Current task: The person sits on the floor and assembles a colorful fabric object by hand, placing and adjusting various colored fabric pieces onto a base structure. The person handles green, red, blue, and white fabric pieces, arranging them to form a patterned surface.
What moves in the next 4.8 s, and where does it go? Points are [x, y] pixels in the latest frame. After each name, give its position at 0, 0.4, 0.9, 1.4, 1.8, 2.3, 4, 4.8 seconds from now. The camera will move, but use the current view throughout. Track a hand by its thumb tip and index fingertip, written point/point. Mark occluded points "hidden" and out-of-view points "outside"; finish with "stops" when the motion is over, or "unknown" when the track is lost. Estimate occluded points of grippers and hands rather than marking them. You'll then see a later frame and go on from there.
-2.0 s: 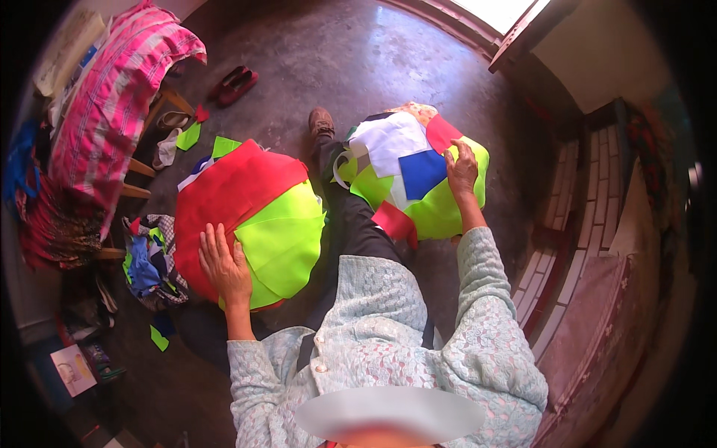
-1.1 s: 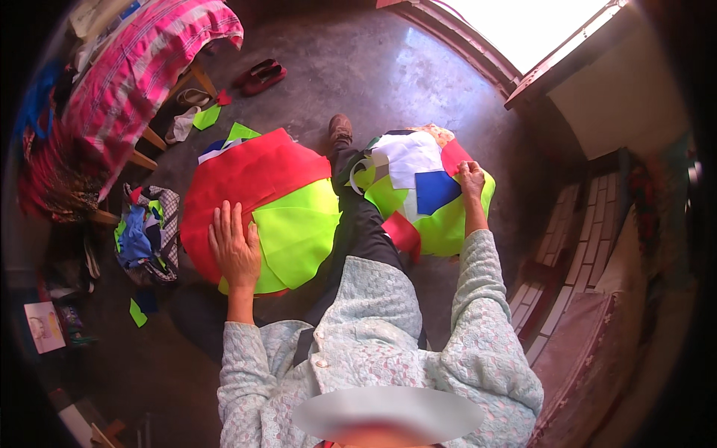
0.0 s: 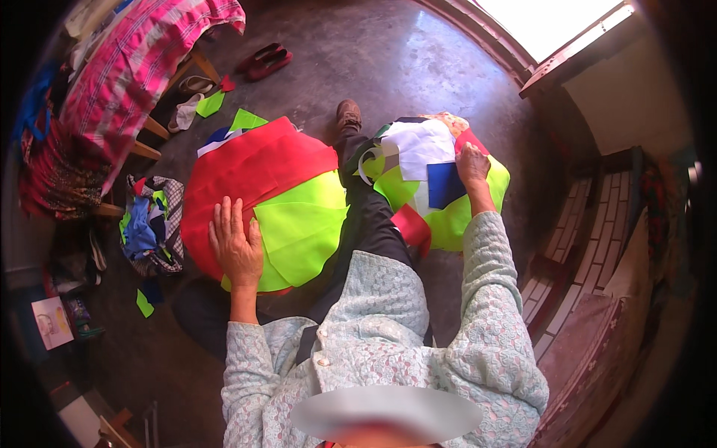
wide red fabric piece: [469, 141] [470, 141] [470, 144] [484, 131] [319, 173] [281, 197] [280, 197] [290, 192]
right hand: [460, 152]/[465, 150] [460, 153]/[464, 152] [476, 148]/[477, 150] [499, 126]/[494, 123] [344, 159]/[341, 161] [318, 160]/[311, 155] [290, 223]/[283, 184] [462, 174]/[477, 158]

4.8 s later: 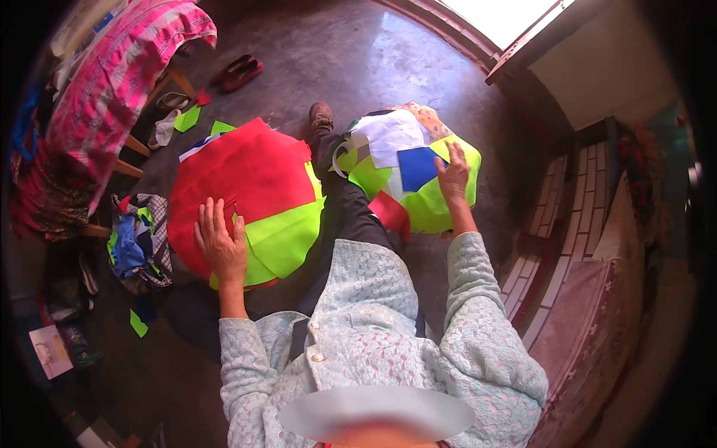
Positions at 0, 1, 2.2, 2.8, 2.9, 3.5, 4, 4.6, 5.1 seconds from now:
wide red fabric piece: [272, 188] [272, 188] [272, 188] [272, 188] [272, 188] [272, 188] [272, 188] [263, 182] [262, 175]
large neon green fabric piece: [466, 162] [482, 147] [354, 205] [379, 199] [378, 203] [295, 250] [218, 234] [222, 235] [210, 232]
right hand: [433, 159]/[446, 142] [505, 148]/[499, 143] [380, 174]/[357, 168] [412, 173]/[388, 162] [410, 177]/[386, 165] [319, 207]/[291, 205] [249, 206]/[245, 192] [284, 204]/[278, 198] [274, 200]/[272, 196]

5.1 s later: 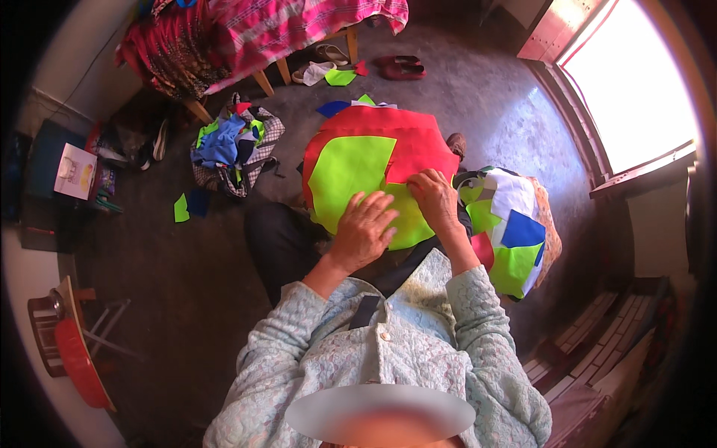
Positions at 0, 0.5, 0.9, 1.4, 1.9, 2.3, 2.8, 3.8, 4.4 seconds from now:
red fabric strip: [482, 249] [482, 249] [482, 249] [482, 249] [482, 249] [482, 249] [482, 249] [486, 225] [404, 205]
left hand: [391, 228]/[391, 211] [396, 223]/[396, 200] [325, 183]/[308, 171] [313, 181]/[303, 182] [341, 185]/[326, 168] [389, 202]/[383, 170] unknown
right hand: [412, 186]/[412, 181] [412, 188]/[414, 182] [390, 212]/[394, 179] [387, 212]/[392, 180] [381, 213]/[388, 179] [399, 216]/[403, 187] [512, 262]/[514, 255] [496, 226]/[506, 219] [417, 228]/[417, 215]

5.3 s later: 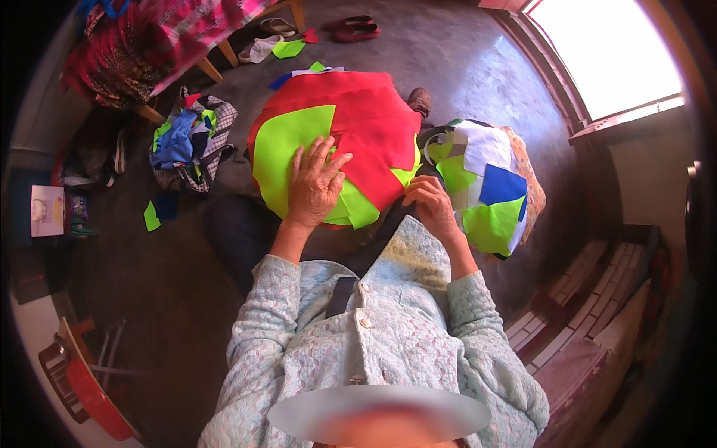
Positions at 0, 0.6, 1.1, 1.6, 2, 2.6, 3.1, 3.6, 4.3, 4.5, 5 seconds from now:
red fabric strip: [370, 176] [365, 170] [396, 188] stops
pointed neon green fabric piece: [492, 225] [492, 225] [492, 225] [484, 223] [514, 201] [422, 219] [357, 200] [342, 183] [345, 183] [346, 182] [355, 189]
left hand: [342, 174]/[350, 155] [335, 174]/[344, 155] [335, 175]/[344, 156] [335, 175]/[344, 155] [339, 175]/[344, 152] [385, 233]/[386, 193] [339, 218]/[337, 191] [327, 211]/[316, 186] [326, 213]/[317, 188] [327, 213]/[317, 187] [313, 216]/[299, 189]
right hand: [420, 204]/[410, 200] [390, 195]/[387, 186] [503, 204]/[508, 198] [489, 202]/[501, 211] [517, 211]/[514, 204] [472, 201]/[445, 188] [409, 165]/[389, 155] [367, 182]/[362, 149] [366, 170]/[340, 131] [368, 163]/[346, 124] [433, 168]/[434, 145]

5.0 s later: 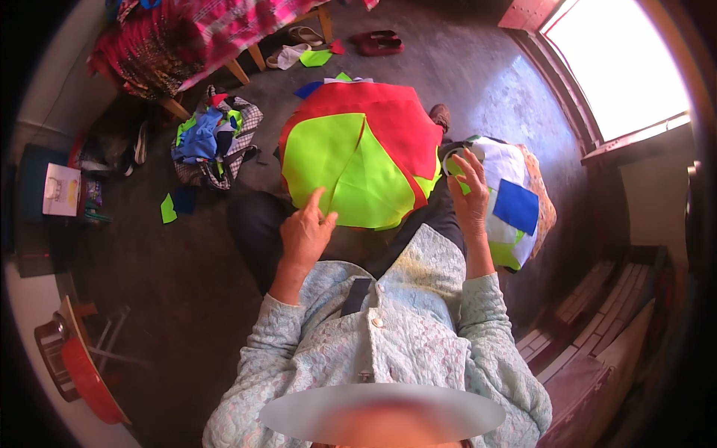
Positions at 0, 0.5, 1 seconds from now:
left hand: [336, 217]/[324, 191] [382, 176]/[377, 144] [380, 180]/[374, 146]
right hand: [452, 179]/[454, 157] [468, 210]/[470, 202] [494, 226]/[509, 205]

